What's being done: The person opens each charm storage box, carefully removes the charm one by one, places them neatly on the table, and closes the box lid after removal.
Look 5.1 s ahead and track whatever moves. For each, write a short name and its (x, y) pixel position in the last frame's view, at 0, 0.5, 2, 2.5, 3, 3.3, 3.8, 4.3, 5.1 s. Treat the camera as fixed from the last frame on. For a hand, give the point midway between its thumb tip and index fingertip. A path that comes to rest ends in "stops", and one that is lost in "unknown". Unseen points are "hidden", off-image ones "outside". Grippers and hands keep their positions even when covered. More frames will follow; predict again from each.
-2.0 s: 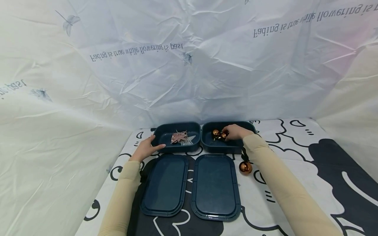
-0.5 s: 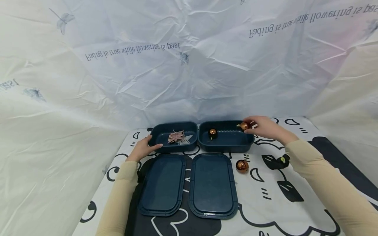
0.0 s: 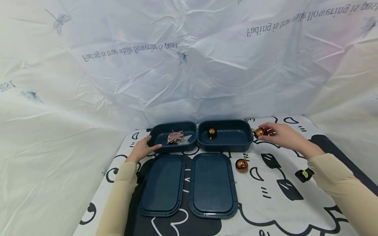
shiny copper ball ornament: (260, 132) (262, 151) (262, 163) stops
right hand: (261, 134) (263, 150) (263, 164) (263, 166) (264, 158) (261, 147) (238, 132) (220, 131) (212, 133)

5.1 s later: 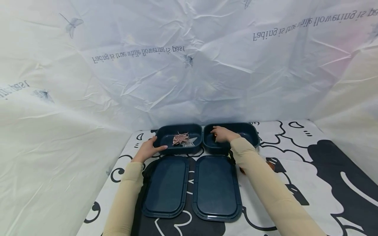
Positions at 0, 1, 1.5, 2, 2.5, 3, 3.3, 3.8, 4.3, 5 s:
shiny copper ball ornament: hidden (218, 139) (227, 128) (253, 119) (285, 121) (298, 137) (299, 150) (297, 164) (296, 166) (293, 166)
right hand: (216, 136) (218, 141) (226, 130) (253, 119) (285, 121) (299, 137) (298, 151) (297, 164) (295, 164) (294, 162)

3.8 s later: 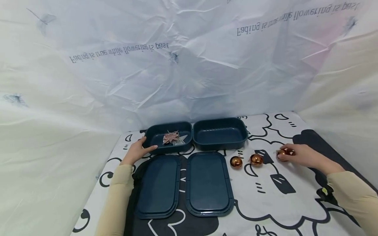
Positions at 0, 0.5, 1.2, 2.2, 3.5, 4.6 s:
right hand: (283, 155) (282, 155) (280, 154) (277, 157) (274, 155) (211, 125)

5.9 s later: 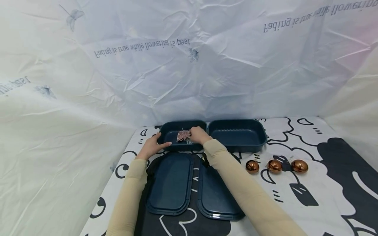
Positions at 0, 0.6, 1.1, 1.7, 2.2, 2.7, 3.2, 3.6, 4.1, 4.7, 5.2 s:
pink glitter star ornament: (184, 135) (184, 135) (184, 134) (184, 126) (195, 118) (223, 113) (249, 128) (258, 149) (264, 171) (267, 189) (268, 192)
right hand: (193, 140) (191, 143) (190, 140) (192, 125) (206, 117) (239, 113) (268, 128) (280, 150) (284, 171) (286, 192) (286, 194)

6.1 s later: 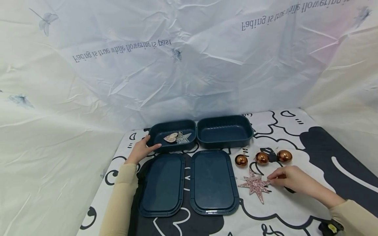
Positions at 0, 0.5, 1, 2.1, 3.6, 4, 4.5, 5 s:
right hand: (272, 182) (252, 149) (214, 124) (174, 128) (169, 142) (169, 142) (173, 142) (175, 140)

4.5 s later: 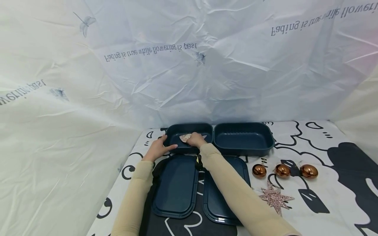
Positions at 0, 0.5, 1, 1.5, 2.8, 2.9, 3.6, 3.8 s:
wooden heart charm: (185, 138) (187, 137) (188, 138) (187, 138) (184, 140) (184, 140) (191, 131) (190, 128)
right hand: (189, 144) (192, 143) (195, 143) (192, 142) (192, 145) (192, 145) (194, 131) (194, 124)

